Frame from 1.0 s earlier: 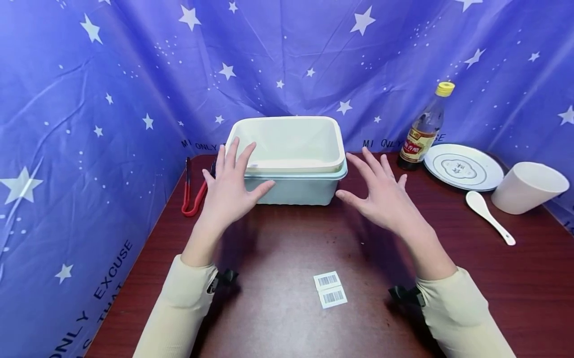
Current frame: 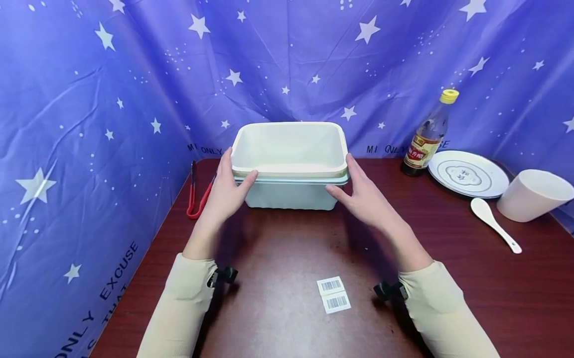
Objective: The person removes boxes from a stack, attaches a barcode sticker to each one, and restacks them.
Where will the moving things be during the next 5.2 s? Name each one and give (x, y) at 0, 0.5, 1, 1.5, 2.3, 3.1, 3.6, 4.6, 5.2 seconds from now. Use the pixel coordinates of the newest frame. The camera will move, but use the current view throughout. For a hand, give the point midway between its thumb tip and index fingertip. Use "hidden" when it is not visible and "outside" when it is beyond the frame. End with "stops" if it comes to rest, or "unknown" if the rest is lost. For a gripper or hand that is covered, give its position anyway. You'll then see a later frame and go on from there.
white plastic box: (290, 152) (289, 152) (288, 156) (288, 159) (289, 159) (292, 150) (293, 141) (299, 129) (313, 133)
left hand: (246, 158) (243, 162) (241, 167) (241, 168) (246, 167) (248, 158) (243, 153) (237, 146) (240, 143)
right hand: (342, 167) (343, 166) (346, 168) (345, 166) (341, 167) (345, 157) (350, 152) (371, 146) (392, 144)

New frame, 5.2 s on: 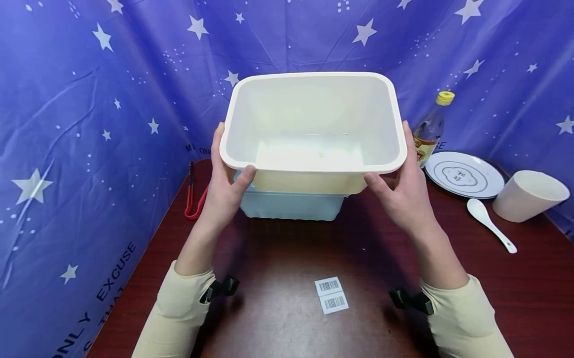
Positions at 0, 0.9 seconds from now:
white plastic box: (312, 133) (347, 139)
left hand: (239, 143) (273, 148)
right hand: (390, 144) (432, 146)

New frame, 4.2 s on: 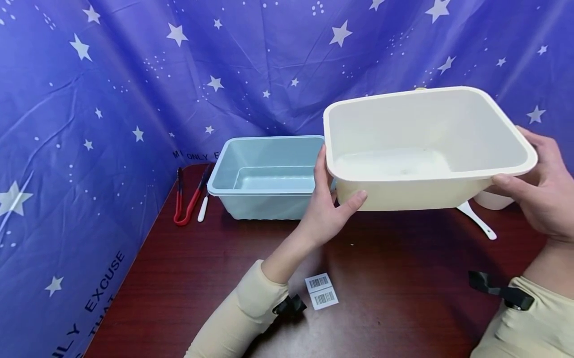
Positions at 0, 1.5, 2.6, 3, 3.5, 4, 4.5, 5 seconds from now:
white plastic box: (423, 149) (405, 164) (404, 177) (401, 182) (399, 187) stops
left hand: (349, 168) (344, 169) (351, 179) (352, 183) (353, 186) (353, 191) (352, 189) (341, 185)
right hand: (499, 153) (482, 169) (476, 187) (470, 193) (460, 203) (460, 205) (463, 194) (478, 158)

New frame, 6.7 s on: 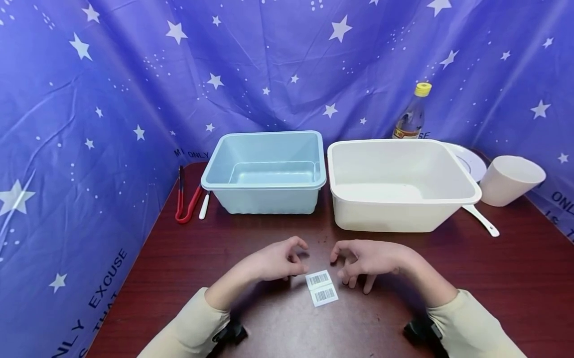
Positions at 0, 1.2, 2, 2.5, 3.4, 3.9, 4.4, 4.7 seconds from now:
barcode sticker backing sheet: (321, 287) (318, 293) (322, 275) (326, 272) (325, 274) (322, 270) (320, 267) (320, 254)
barcode sticker: (318, 278) (316, 283) (321, 266) (325, 264) (323, 265) (319, 262) (317, 260) (317, 247)
left hand: (311, 263) (317, 289) (314, 257) (311, 251) (317, 251) stops
right hand: (340, 271) (330, 288) (335, 262) (336, 256) (324, 248) (320, 249) (322, 256) (325, 246)

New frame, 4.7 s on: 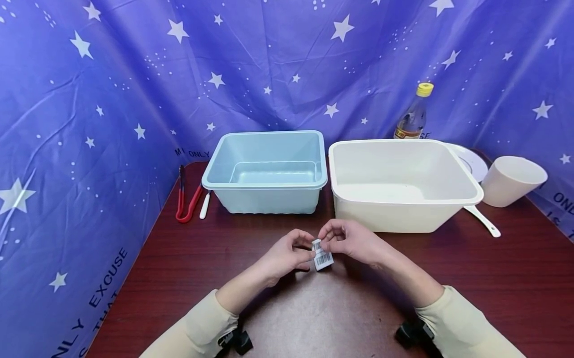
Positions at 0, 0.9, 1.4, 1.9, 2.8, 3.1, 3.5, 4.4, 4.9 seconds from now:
barcode sticker backing sheet: (321, 255) (312, 248) (314, 243) (315, 236) (314, 236) (314, 239) (316, 247) (319, 248) (317, 243)
barcode sticker: (318, 247) (312, 234) (319, 235) (316, 227) (314, 226) (313, 228) (313, 238) (316, 237) (318, 232)
left hand: (320, 248) (317, 241) (315, 238) (313, 235) (317, 235) (318, 237) (318, 239) (318, 238) (311, 236)
right hand: (326, 246) (318, 249) (322, 245) (326, 237) (320, 240) (320, 241) (318, 242) (321, 239) (325, 234)

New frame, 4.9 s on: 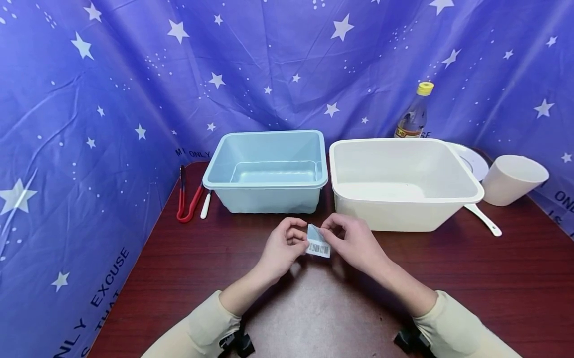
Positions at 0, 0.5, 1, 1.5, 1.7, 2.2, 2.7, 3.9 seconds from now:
barcode sticker backing sheet: (317, 243) (315, 252) (316, 259) stops
barcode sticker: (318, 232) (317, 233) (312, 245) (322, 251) (325, 249) (330, 245) (342, 233) (371, 221)
left hand: (312, 236) (309, 246) (316, 234) (320, 241) (320, 243) (323, 242) (335, 234) (365, 229)
right hand: (326, 234) (329, 228) (324, 240) (322, 245) (323, 245) (337, 243) (359, 239) (385, 227)

